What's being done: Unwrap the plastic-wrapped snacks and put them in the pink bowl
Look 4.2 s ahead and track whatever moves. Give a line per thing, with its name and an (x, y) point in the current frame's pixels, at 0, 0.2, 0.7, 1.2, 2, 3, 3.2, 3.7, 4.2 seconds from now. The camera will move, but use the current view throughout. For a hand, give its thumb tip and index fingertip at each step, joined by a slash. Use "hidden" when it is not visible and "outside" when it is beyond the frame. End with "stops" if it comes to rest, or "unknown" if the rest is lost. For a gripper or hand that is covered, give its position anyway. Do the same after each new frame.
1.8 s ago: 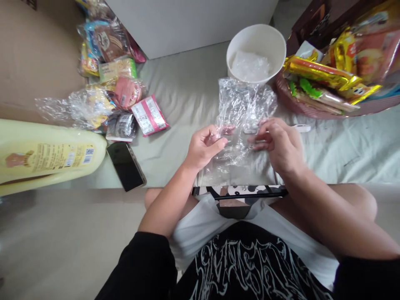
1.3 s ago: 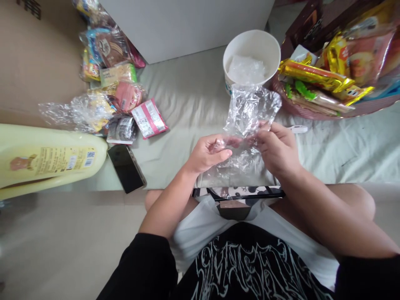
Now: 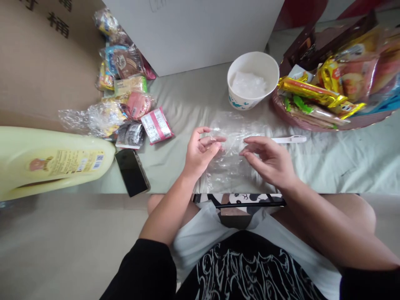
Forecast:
crumpled clear plastic wrap: (231, 150) (235, 150) (237, 151) (233, 165) (236, 149) (235, 152) (229, 149) (235, 154) (240, 154)
left hand: (222, 142)/(209, 133) (223, 150)/(206, 129) (220, 150)/(222, 151) (215, 139)/(209, 146) (227, 153)/(230, 150) (221, 152)/(222, 151) (211, 146)/(215, 142) (235, 155)/(235, 148) (234, 153)/(224, 147)
right hand: (243, 154)/(243, 141) (251, 148)/(246, 143) (253, 146)/(251, 146) (246, 147)/(246, 140) (240, 154)/(246, 148) (241, 151)/(249, 142) (238, 155)/(247, 156) (234, 159)/(242, 161) (239, 158)/(249, 160)

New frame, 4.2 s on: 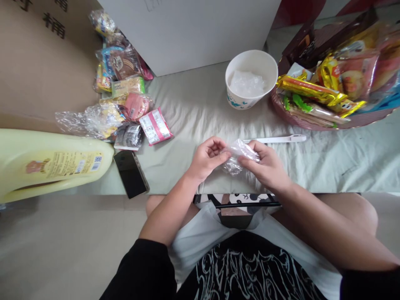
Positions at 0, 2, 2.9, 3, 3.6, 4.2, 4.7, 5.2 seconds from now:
wrapped brown and pink snack bundle: (124, 63) (124, 63) (126, 75) (131, 79) (162, 101) (162, 91) stops
blue and orange-brown snack packet bundle: (107, 59) (107, 59) (107, 59) (107, 59) (107, 59) (114, 70) (122, 78) (160, 123)
left hand: (233, 153)/(223, 148) (97, 143)/(108, 143) (145, 132)/(121, 114) (144, 132)/(122, 113) (142, 133)/(125, 115) (146, 132)/(132, 117) (141, 132)/(131, 118) (136, 131)/(132, 121)
right hand: (238, 159)/(248, 161) (111, 98)/(111, 86) (124, 89)/(108, 63) unknown

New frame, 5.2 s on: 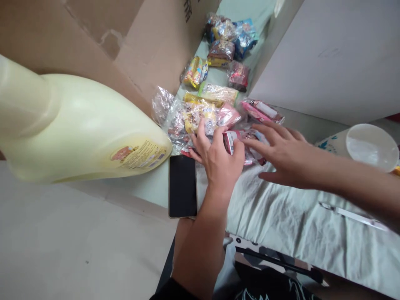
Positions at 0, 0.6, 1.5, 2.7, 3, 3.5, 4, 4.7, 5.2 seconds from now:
blue and orange-brown snack packet bundle: (253, 143) (257, 148) (257, 148) (306, 167) (279, 164) (322, 167) (330, 179) (317, 168) (314, 170)
wrapped dark red snack bundle: (238, 76) (242, 86) (236, 114) stops
white utility knife: (354, 216) (354, 216) (354, 216) (351, 210) (354, 204) (356, 195) outside (368, 212) (389, 206)
left hand: (231, 142)/(229, 129) (232, 142)/(233, 137) (205, 173)/(202, 165) (351, 165)/(322, 159) (306, 156)/(298, 161) (349, 186)/(314, 159) (341, 197)/(327, 171) (334, 184)/(309, 157) (329, 194)/(309, 165)
right hand: (256, 163)/(236, 143) (221, 83)/(227, 69) (331, 251)/(329, 246) (373, 225)/(357, 210) (367, 216)/(349, 206) (362, 204)/(344, 200) outside/(392, 206) (338, 211)/(330, 203) (369, 207)/(336, 211)

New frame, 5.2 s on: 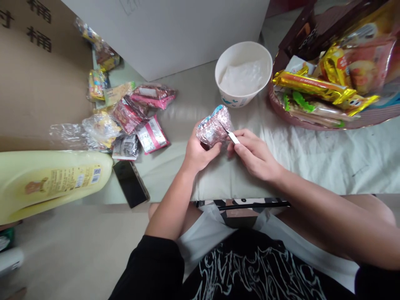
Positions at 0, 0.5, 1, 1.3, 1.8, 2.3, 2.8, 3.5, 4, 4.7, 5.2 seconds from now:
blue and orange-brown snack packet bundle: (214, 127) (210, 123) (185, 118) (187, 118) (215, 134) (216, 146) (228, 144) (231, 143) (233, 144) (229, 140) (230, 148)
white utility knife: (234, 138) (227, 138) (227, 148) (237, 141) (238, 132) (241, 138) stops
left hand: (224, 143)/(210, 123) (218, 137)/(207, 126) (187, 128)/(183, 114) (189, 126)/(187, 113) (211, 135)/(199, 129) (222, 170)/(208, 130) (177, 135)/(168, 128) (199, 140)/(199, 141) (194, 135)/(193, 136) (179, 131)/(180, 135) (169, 130)/(173, 134)
right hand: (233, 144)/(230, 157) (228, 144)/(238, 159) (228, 150)/(245, 161) (248, 141)/(243, 138) (240, 149)/(237, 138) (233, 157)/(223, 149) (273, 142)/(262, 149) (260, 148)/(252, 148) (261, 148)/(260, 141) (278, 136)/(277, 142) (283, 131)/(284, 136)

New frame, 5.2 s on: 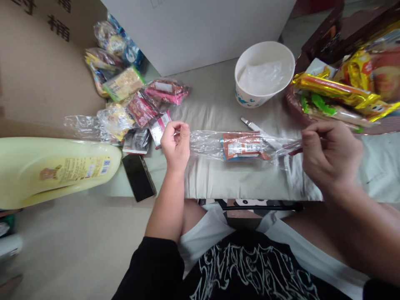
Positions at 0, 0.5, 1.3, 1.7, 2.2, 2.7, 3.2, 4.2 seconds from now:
blue and orange-brown snack packet bundle: (244, 147) (240, 150) (248, 155) (232, 145) (231, 146) (229, 150) (227, 152) (265, 174)
clear plastic wrap sheet: (216, 145) (214, 147) (220, 155) (255, 146) (255, 150) (233, 171) (227, 177) (225, 145)
left hand: (186, 124)/(187, 129) (185, 123)/(187, 125) (211, 143)/(209, 150) (204, 133)/(203, 131) (210, 149)/(212, 151) (215, 186)/(213, 191) (218, 158)/(211, 129) (210, 130)/(213, 138)

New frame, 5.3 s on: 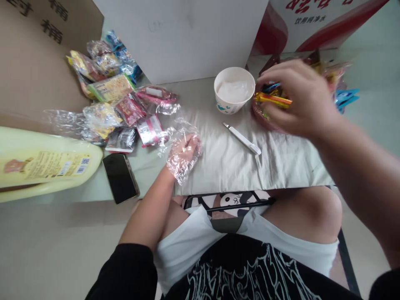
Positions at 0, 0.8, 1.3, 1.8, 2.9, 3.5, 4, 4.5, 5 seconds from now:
blue and orange-brown snack packet bundle: (271, 87) (283, 71) stops
clear plastic wrap sheet: (182, 150) (220, 159) (212, 170) (211, 168) (215, 159) (226, 164) (221, 171) (217, 165) (216, 159)
left hand: (198, 137)/(200, 146) (191, 146)/(193, 145) (188, 143)/(190, 141) (193, 150)/(192, 143) (193, 171)/(201, 174) (193, 179)/(194, 178) (179, 173)/(175, 173) (177, 163)/(176, 170) (174, 151)/(174, 157)
right hand: (264, 100)/(252, 81) (247, 167)/(243, 172) (240, 178)/(233, 176) (239, 172)/(235, 177) (246, 159)/(240, 162) (262, 167)/(265, 175) (267, 162)/(261, 174) (253, 161)/(257, 171) (253, 155)/(252, 161)

